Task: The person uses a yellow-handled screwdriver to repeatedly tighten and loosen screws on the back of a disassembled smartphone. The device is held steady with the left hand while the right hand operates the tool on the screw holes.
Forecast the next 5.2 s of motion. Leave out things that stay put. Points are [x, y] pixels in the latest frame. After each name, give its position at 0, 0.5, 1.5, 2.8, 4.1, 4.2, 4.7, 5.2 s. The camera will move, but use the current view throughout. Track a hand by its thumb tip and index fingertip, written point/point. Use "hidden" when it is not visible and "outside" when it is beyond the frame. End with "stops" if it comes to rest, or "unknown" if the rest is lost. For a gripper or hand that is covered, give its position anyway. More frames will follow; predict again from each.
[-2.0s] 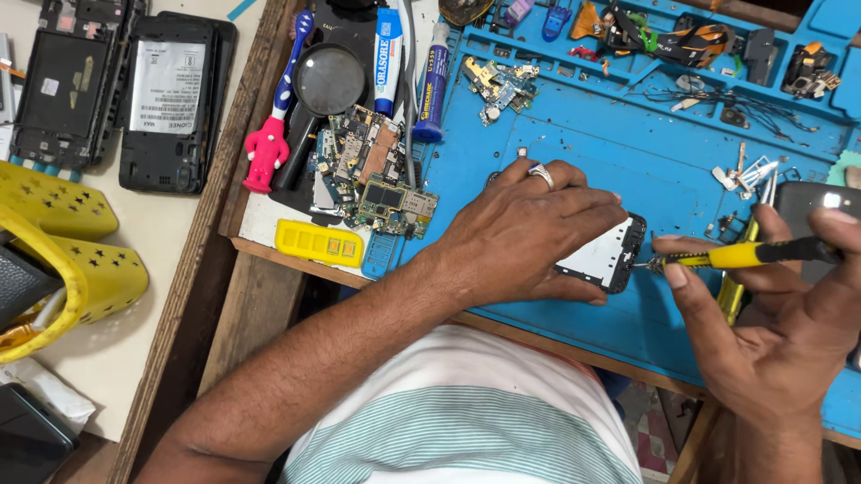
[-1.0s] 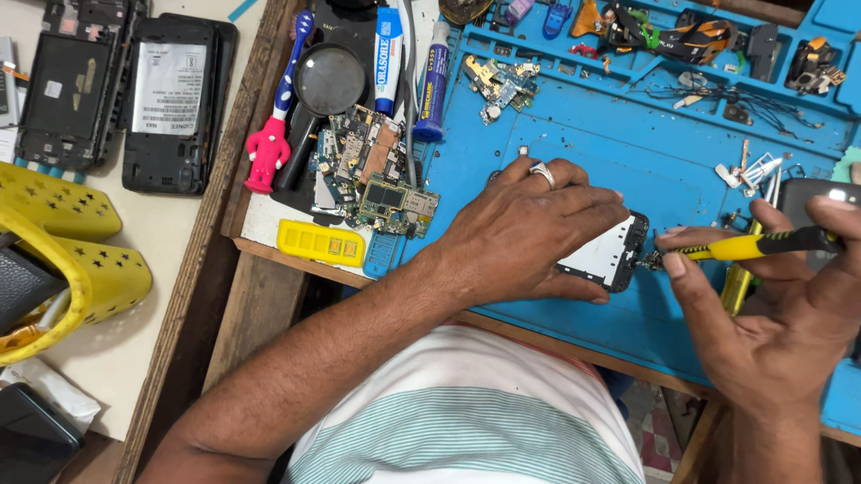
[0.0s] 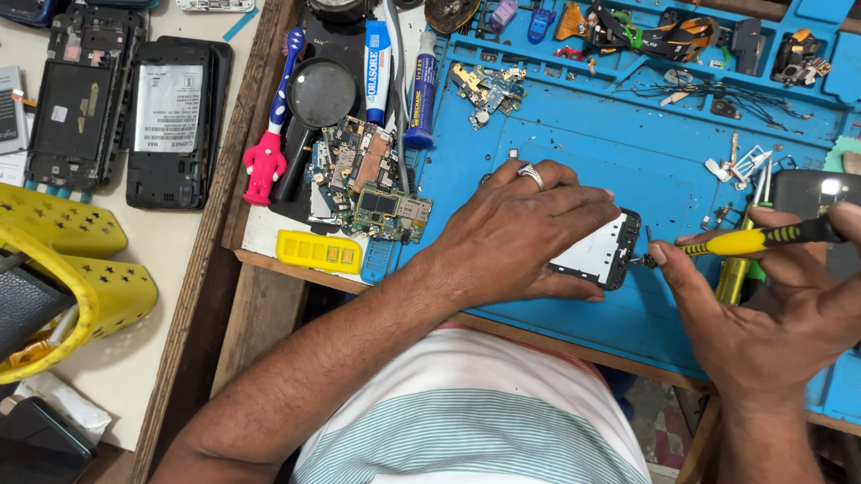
yellow and black screwdriver: [737, 242] [712, 247] [735, 229] [726, 237] [734, 239] stops
left hand: [593, 304]/[611, 207] [596, 306]/[611, 211] [597, 301]/[617, 211] [593, 306]/[616, 211] [622, 456]/[636, 366] [633, 437]/[642, 350] [581, 293]/[581, 195] [584, 294]/[575, 192]
right hand: [676, 250]/[812, 221] [663, 257]/[781, 223] [675, 252]/[809, 205] [668, 256]/[802, 198] [681, 281]/[683, 258] [676, 282]/[672, 250] [684, 265]/[826, 214] [679, 259]/[829, 210]

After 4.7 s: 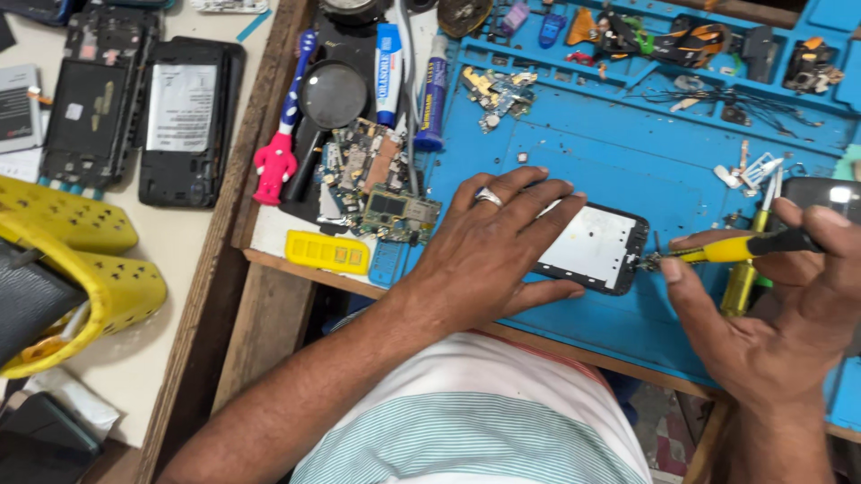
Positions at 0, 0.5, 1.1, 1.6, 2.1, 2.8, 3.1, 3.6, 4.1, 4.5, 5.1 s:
yellow and black screwdriver: [729, 250] [727, 247] [718, 247] [759, 247] [740, 243] [732, 237] [711, 244] [733, 239] [727, 243] [734, 236] [735, 239]
right hand: [678, 269]/[815, 219] [673, 263]/[817, 215] [674, 266]/[798, 207] [702, 256]/[841, 216] [693, 258]/[822, 224] [687, 253]/[813, 220] [673, 254]/[792, 217] [681, 255]/[813, 212] [671, 253]/[800, 215] [680, 254]/[802, 216] [680, 249]/[814, 212]

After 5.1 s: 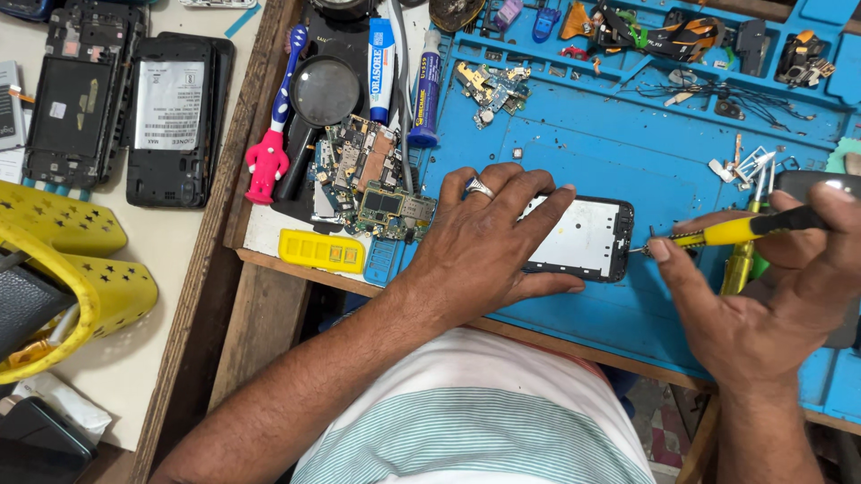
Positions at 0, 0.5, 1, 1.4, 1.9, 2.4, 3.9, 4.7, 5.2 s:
yellow and black screwdriver: [729, 233] [737, 229] [726, 230] [712, 233] [715, 231] [717, 233] [730, 239] [712, 249] [716, 246]
right hand: [674, 244]/[807, 205] [675, 248]/[807, 203] [670, 250]/[799, 197] [662, 248]/[789, 201] [667, 256]/[794, 208] [664, 252]/[797, 205] [680, 256]/[814, 210] [670, 263]/[782, 231] [668, 259]/[799, 229]

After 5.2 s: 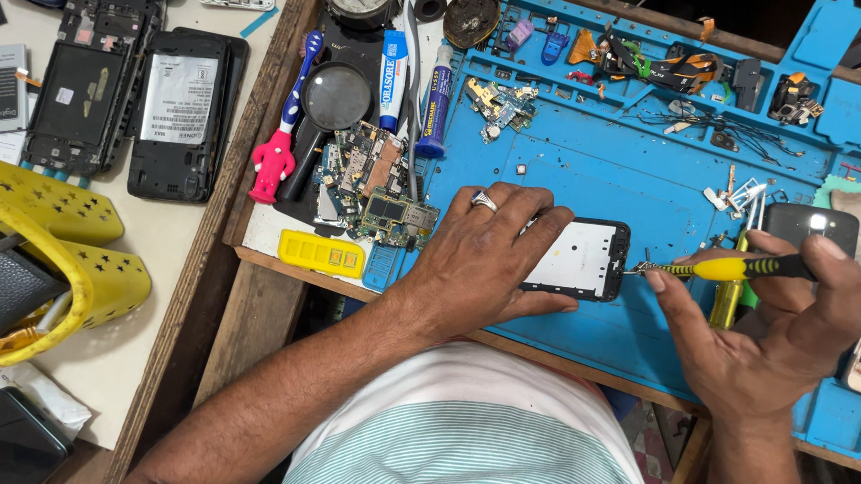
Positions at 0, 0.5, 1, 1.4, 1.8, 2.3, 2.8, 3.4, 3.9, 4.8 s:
yellow and black screwdriver: [720, 269] [716, 272] [726, 265] [731, 262] [728, 260] [741, 253] [736, 254] [721, 261] stops
right hand: [670, 279]/[804, 257] [672, 286]/[797, 261] [678, 281]/[809, 250] [683, 277]/[816, 243] [682, 278]/[811, 244] [692, 275]/[822, 231] [690, 275]/[812, 237] [681, 278]/[802, 248] [683, 279]/[802, 245] [680, 278]/[793, 244]

